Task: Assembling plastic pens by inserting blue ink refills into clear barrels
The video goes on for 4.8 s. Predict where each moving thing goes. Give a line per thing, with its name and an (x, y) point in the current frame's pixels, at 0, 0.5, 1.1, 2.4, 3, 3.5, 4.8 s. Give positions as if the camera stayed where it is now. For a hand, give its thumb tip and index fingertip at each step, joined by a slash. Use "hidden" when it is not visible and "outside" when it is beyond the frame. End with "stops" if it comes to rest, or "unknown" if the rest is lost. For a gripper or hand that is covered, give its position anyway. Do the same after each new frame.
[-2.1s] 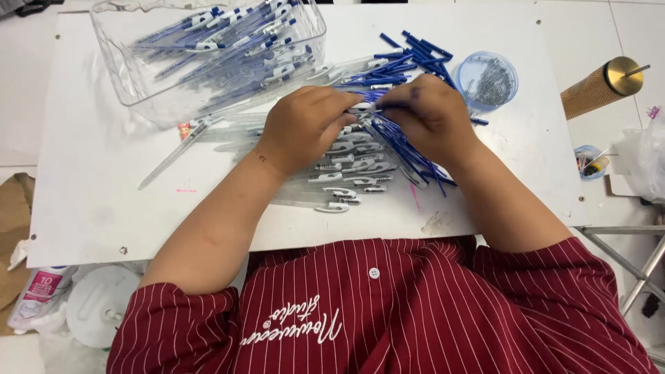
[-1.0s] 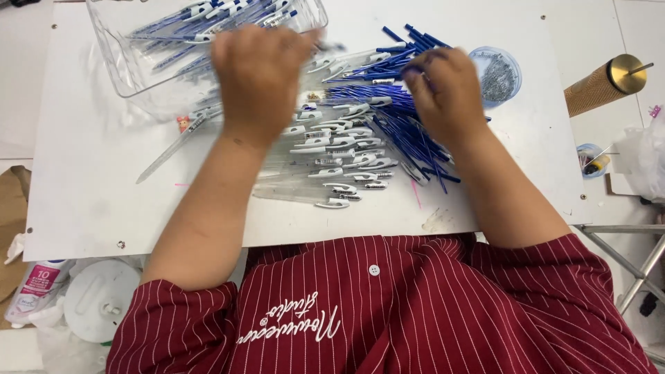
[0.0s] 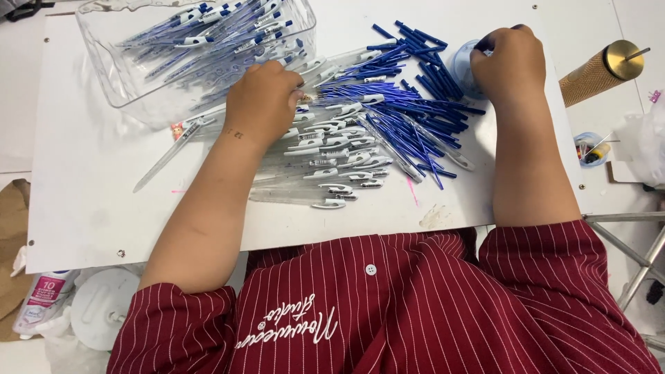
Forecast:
clear pen barrel with white clip: hidden (307, 75) (312, 74) (338, 89) (314, 71) (310, 70) (312, 65)
thin blue ink refill: hidden hidden hidden hidden hidden (401, 53) (312, 66)
left hand: (294, 92)/(296, 94) (296, 90)/(299, 90) (307, 88)/(306, 86) (335, 100)/(332, 98) (316, 81)/(313, 70) (309, 80)/(313, 68) (312, 76)/(310, 64)
right hand: (480, 52)/(479, 46) (468, 76)/(477, 75) (467, 34)/(474, 37) (388, 95)/(391, 82) (395, 93)/(402, 91) (432, 53)/(424, 48) (411, 62)/(402, 47)

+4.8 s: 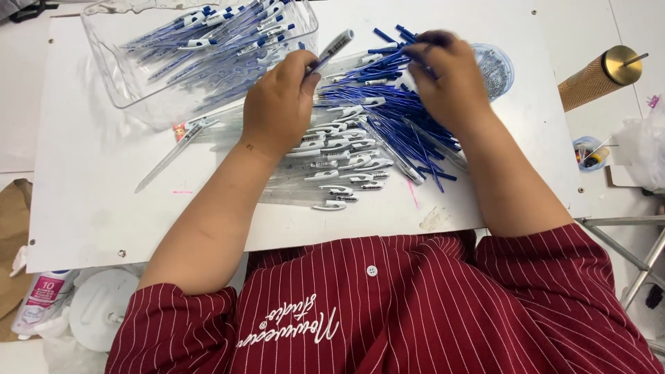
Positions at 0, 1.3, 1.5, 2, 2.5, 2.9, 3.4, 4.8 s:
clear pen barrel with white clip: (314, 66) (336, 84) (339, 90) (342, 84) (341, 82) hidden hidden hidden
short blue pen plunger: (420, 59) (390, 79) (393, 85) (396, 77) (396, 77) hidden hidden hidden
left hand: (314, 78)/(312, 66) (313, 96)/(333, 91) (331, 100)/(339, 95) (323, 96)/(336, 91) (325, 88)/(337, 85) (259, 35)/(243, 7) (298, 93)/(290, 97) (331, 89)/(323, 68)
right hand: (412, 64)/(403, 49) (400, 77)/(398, 75) (405, 81)/(398, 83) (406, 76)/(404, 70) (402, 77)/(395, 74) (453, 36)/(450, 15) (471, 53)/(475, 50) (439, 45)/(438, 39)

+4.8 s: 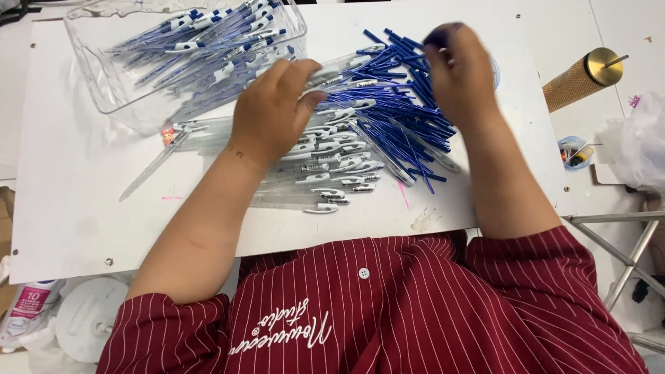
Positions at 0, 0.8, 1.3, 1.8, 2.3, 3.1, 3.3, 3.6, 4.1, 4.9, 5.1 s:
clear pen barrel with white clip: (320, 76) (321, 93) (318, 76) (318, 79) (311, 88) (319, 95) (320, 96) (316, 90) (291, 75) (313, 86) (315, 90)
thin blue ink refill: hidden hidden hidden hidden (371, 92) (363, 87) (343, 94) hidden hidden hidden hidden
short blue pen plunger: hidden hidden hidden hidden hidden hidden hidden hidden (400, 74) (368, 76) (367, 82)
left hand: (322, 92)/(313, 71) (341, 110)/(345, 90) (320, 90)/(320, 74) (317, 93)/(316, 85) (319, 98)/(317, 88) (325, 108)/(329, 90) (333, 113)/(339, 96) (327, 104)/(333, 79) (304, 78)/(302, 65) (321, 97)/(327, 72) (317, 100)/(332, 79)
right hand: (428, 48)/(428, 42) (373, 93)/(370, 88) (378, 87)/(378, 72) (386, 93)/(395, 85) (383, 94)/(383, 86) (385, 76)/(372, 82) (360, 91)/(360, 96) (393, 84)/(409, 26) (398, 78)/(398, 71) (389, 74)/(385, 71) (386, 77)/(381, 75)

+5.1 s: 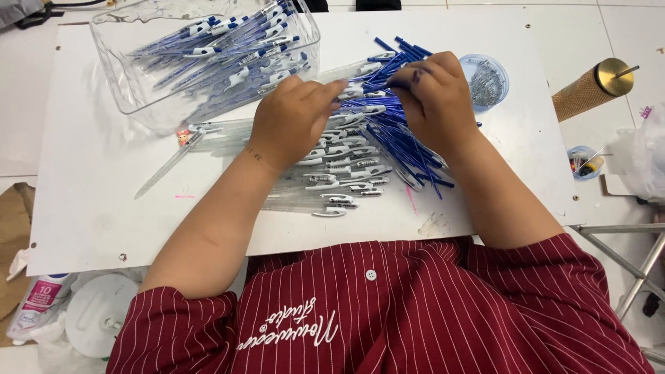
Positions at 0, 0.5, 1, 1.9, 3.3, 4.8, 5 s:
clear pen barrel with white clip: (327, 95) (338, 105) (342, 114) (341, 103) (344, 96) hidden hidden
short blue pen plunger: (378, 87) (380, 98) (388, 108) (392, 95) (400, 83) hidden hidden
left hand: (329, 104)/(345, 84) (346, 114)/(355, 98) (352, 121)/(364, 108) (351, 114)/(352, 86) (342, 107)/(340, 104) (314, 111)/(313, 117) (310, 107)/(309, 106)
right hand: (397, 84)/(392, 81) (378, 103)/(379, 90) (393, 97)/(392, 116) (405, 87)/(396, 104) (408, 85)/(393, 85) (474, 78)/(482, 70) (478, 79)/(480, 74)

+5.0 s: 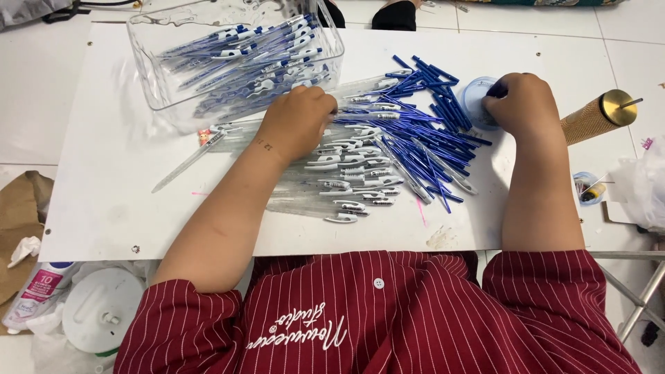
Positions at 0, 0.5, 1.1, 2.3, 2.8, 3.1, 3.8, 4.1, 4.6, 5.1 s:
clear pen barrel with white clip: (348, 91) (357, 87) (361, 88) (353, 94) (354, 96) (365, 108) (355, 98) (362, 104) (366, 114) (365, 115)
small metal spring: hidden hidden hidden hidden (496, 95) (455, 82) (489, 83) (471, 74) (423, 108) (421, 110)
left hand: (327, 117)/(326, 116) (317, 107)/(332, 96) (340, 99)/(345, 92) (347, 107)/(348, 99) (349, 112)/(349, 102) (361, 123)/(365, 109) (352, 113)/(353, 100) (357, 114)/(362, 108) (364, 120)/(370, 117) (365, 120)/(370, 116)
right hand: (489, 101)/(492, 97) (487, 107)/(494, 102) (486, 103)/(492, 101) (489, 89)/(493, 90) (506, 81)/(498, 92) (458, 79)/(466, 78) (497, 85)/(487, 72) (471, 74)/(474, 67) (430, 99)/(435, 96) (421, 102)/(426, 101)

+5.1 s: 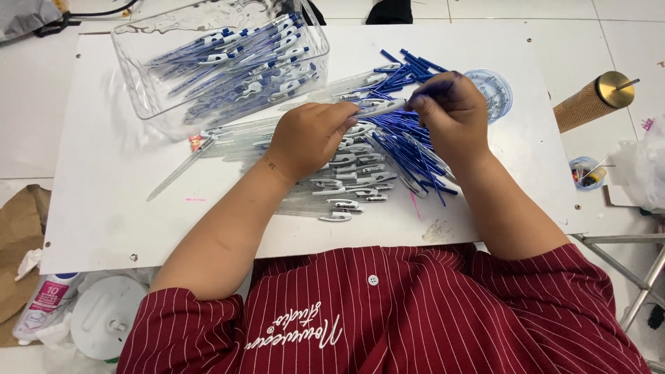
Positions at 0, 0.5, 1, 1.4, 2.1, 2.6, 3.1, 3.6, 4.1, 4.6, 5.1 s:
clear pen barrel with white clip: (353, 110) (352, 109) (344, 99) (340, 93) (350, 106) (347, 103) (341, 99) (344, 101) (347, 102) (347, 101) (352, 115)
thin blue ink refill: hidden hidden hidden (408, 86) (456, 71) (348, 103) (341, 100) hidden hidden hidden hidden
short blue pen plunger: hidden hidden hidden hidden hidden hidden hidden hidden (409, 91) (405, 89) (395, 110)
left hand: (352, 116)/(358, 112) (354, 119)/(357, 112) (342, 106)/(347, 103) (340, 106)/(342, 93) (343, 112)/(353, 104) (341, 108)/(349, 105) (338, 106)/(342, 96) (342, 111)/(345, 102) (343, 115)/(352, 102) (341, 114)/(350, 102) (355, 125)/(363, 115)
right hand: (408, 94)/(413, 93) (399, 96)/(399, 88) (390, 131)/(390, 115) (406, 96)/(403, 77) (454, 71)/(434, 72) (395, 130)/(400, 96) (414, 122)/(411, 109) (415, 133)/(413, 119) (415, 96)/(408, 92) (424, 88)/(418, 82) (400, 107)/(394, 103)

